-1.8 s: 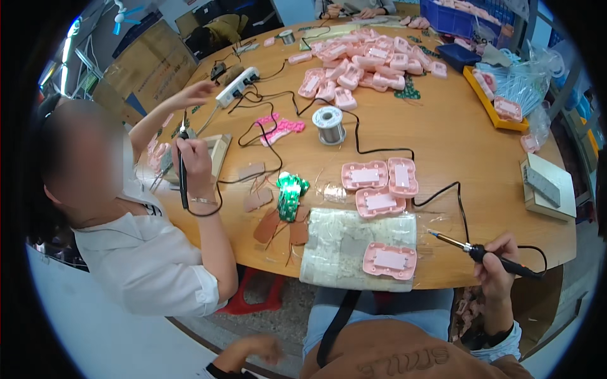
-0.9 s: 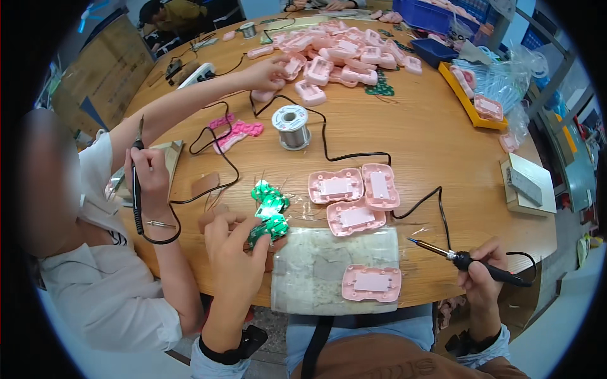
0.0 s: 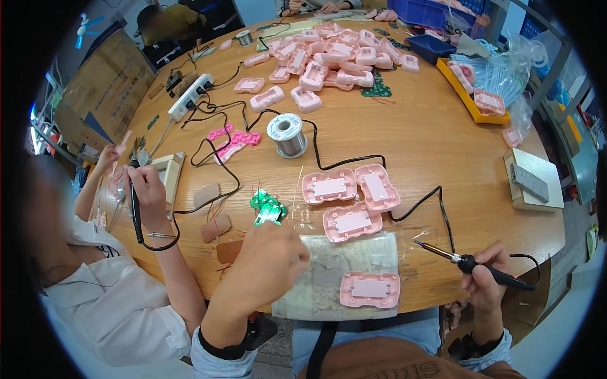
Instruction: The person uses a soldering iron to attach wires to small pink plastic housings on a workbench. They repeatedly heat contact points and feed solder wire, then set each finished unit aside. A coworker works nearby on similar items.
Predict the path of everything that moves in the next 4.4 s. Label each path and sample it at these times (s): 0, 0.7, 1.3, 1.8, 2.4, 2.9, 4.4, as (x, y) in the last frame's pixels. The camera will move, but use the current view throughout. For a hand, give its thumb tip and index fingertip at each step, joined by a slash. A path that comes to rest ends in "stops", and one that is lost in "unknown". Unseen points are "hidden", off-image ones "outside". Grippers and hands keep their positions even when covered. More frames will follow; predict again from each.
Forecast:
black soldering iron: (470, 265) (473, 264) (470, 245) (466, 267) (449, 315) (438, 316) (467, 299)
short piece of solder wire: hidden hidden hidden (362, 300) (381, 295) (381, 293) hidden
left hand: (305, 254)/(301, 248) (307, 220)/(301, 216) (360, 272)/(362, 269) (357, 310)/(357, 303) (375, 303)/(372, 300) (376, 301)/(374, 298) (295, 269)/(289, 257)
right hand: (477, 269)/(482, 259) (480, 267)/(485, 256) (464, 273)/(465, 245) (442, 306)/(451, 279) (440, 330)/(457, 315) (429, 330)/(442, 319) (465, 310)/(481, 298)

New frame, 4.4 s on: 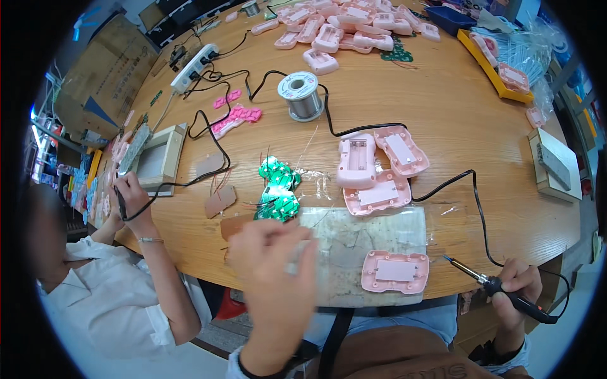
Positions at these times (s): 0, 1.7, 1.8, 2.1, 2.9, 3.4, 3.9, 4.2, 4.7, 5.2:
black soldering iron: (495, 287) (466, 255) (469, 254) (470, 259) (463, 315) (469, 313) (463, 315) (473, 310) (476, 308) (467, 302)
left hand: (311, 248)/(304, 234) (413, 292)/(406, 276) (411, 291)/(404, 274) (379, 291)/(376, 283) (400, 288)/(402, 283) (400, 289)/(401, 282) unknown
right hand: (493, 299)/(509, 287) (422, 294)/(444, 276) (424, 293)/(449, 274) (442, 300)/(461, 267) (455, 332)/(472, 316) (460, 331)/(478, 316) (458, 331)/(472, 319) (465, 325)/(479, 314) (468, 323)/(483, 311) (461, 318)/(475, 307)

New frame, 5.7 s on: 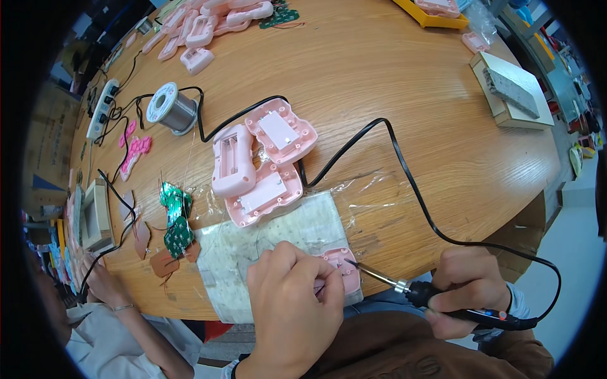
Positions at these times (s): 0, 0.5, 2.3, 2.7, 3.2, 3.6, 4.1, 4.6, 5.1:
black soldering iron: (423, 295) (434, 290) (460, 261) (465, 259) (454, 259) (449, 257) (370, 254) (363, 283) (481, 242)
pink plastic housing: (281, 131) (281, 131) (279, 118) (284, 267) (308, 265) (297, 278) (297, 278) (297, 278) (324, 275)
short piece of solder wire: hidden hidden hidden hidden hidden hidden (287, 302) (337, 310) (326, 282)
left hand: (332, 276)/(325, 278) (328, 276)/(322, 278) (304, 157)/(286, 130) (315, 302)/(319, 290) (338, 285)/(299, 265) (250, 251)/(238, 259) (300, 338)/(288, 339) (332, 324)/(330, 316) (323, 294)/(320, 287)
right hand: (423, 310)/(432, 307) (432, 306)/(445, 297) (459, 279)/(476, 260) (465, 275)/(482, 256) (457, 272)/(475, 256) (452, 271)/(470, 253) (363, 312)/(361, 272) (351, 322)/(353, 323) (480, 265)/(497, 223)

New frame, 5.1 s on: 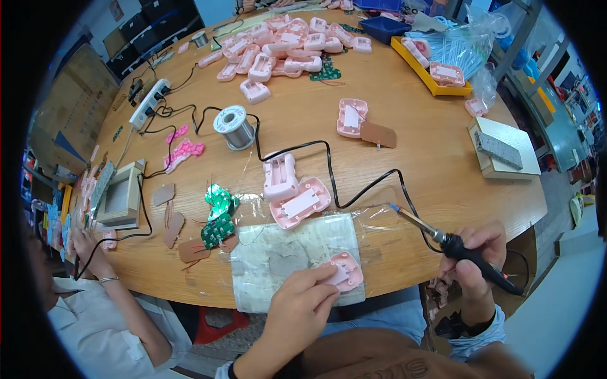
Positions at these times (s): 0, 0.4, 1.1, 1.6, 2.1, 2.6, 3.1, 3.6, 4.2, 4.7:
black soldering iron: (455, 248) (429, 269) (402, 291) (408, 285) (418, 283) (407, 292) (410, 292) (440, 271) (429, 267) (391, 208)
green and brown circuit board with wires: (218, 231) (218, 231) (218, 231) (218, 231) (218, 231) (218, 231) (218, 231) (218, 231) (220, 224) (321, 306)
right hand: (454, 264)/(467, 236) (429, 288)/(442, 263) (405, 304)/(409, 295) (412, 299)/(418, 285) (419, 298)/(426, 284) (411, 306)/(417, 294) (411, 307)/(416, 297) (441, 286)/(452, 271) (433, 281)/(446, 265) (368, 265)/(378, 234)

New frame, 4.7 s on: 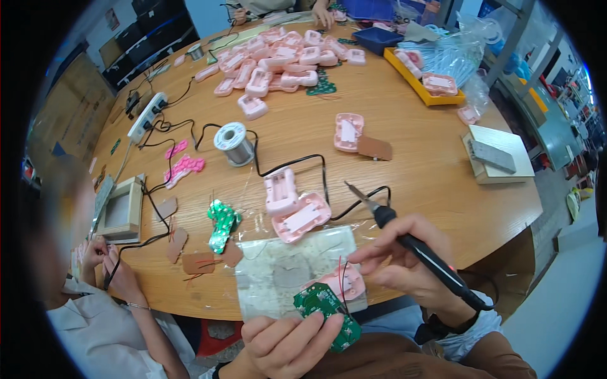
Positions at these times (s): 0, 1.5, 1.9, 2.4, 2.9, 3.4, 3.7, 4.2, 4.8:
black soldering iron: (389, 221) (398, 266) (418, 308) (415, 304) (415, 302) (407, 299) (417, 295) (411, 295) (420, 292)
left hand: (323, 330)/(334, 322) (340, 298)/(335, 295) (344, 301)/(339, 301) (343, 301)/(338, 300) (340, 297)/(337, 298) stops
right hand: (369, 275)/(377, 245) (386, 304)/(390, 275) (419, 324)/(430, 307) (416, 321)/(423, 307) (414, 315)/(425, 303) (409, 312)/(418, 303) (419, 309)/(425, 301) (414, 307)/(422, 298) (422, 304)/(431, 292)

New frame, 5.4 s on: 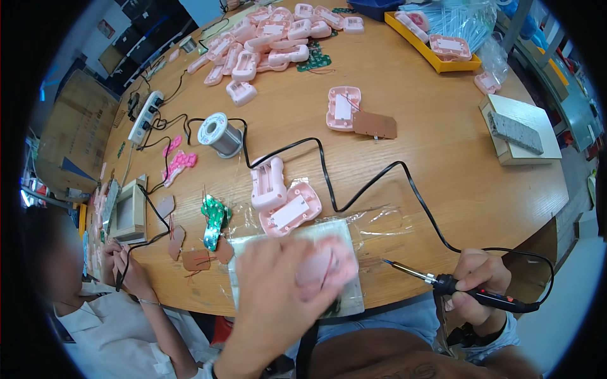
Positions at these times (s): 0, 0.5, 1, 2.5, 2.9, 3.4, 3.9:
black soldering iron: (448, 285) (449, 273) (445, 286) (429, 290) (387, 306) (390, 302) (387, 316)
pink plastic housing: (324, 267) (332, 121) stops
pink plastic housing: (268, 183) (269, 181) (313, 295) (328, 284) stops
green and brown circuit board with wires: (332, 307) (361, 142) stops
short piece of solder wire: hidden hidden hidden (308, 278) (320, 284) (320, 287) (325, 287)
left hand: (336, 278)/(320, 233) (282, 194)/(257, 189) (279, 271)/(293, 273) (314, 293)/(308, 293) (318, 295)/(313, 293) (317, 293)/(313, 296) (325, 298)/(319, 295)
right hand: (449, 298)/(461, 285) (450, 287)/(464, 274) (445, 299)/(460, 285) (427, 308)/(443, 288) (391, 320)/(397, 311) (394, 317)/(399, 312) (394, 332)/(394, 327)

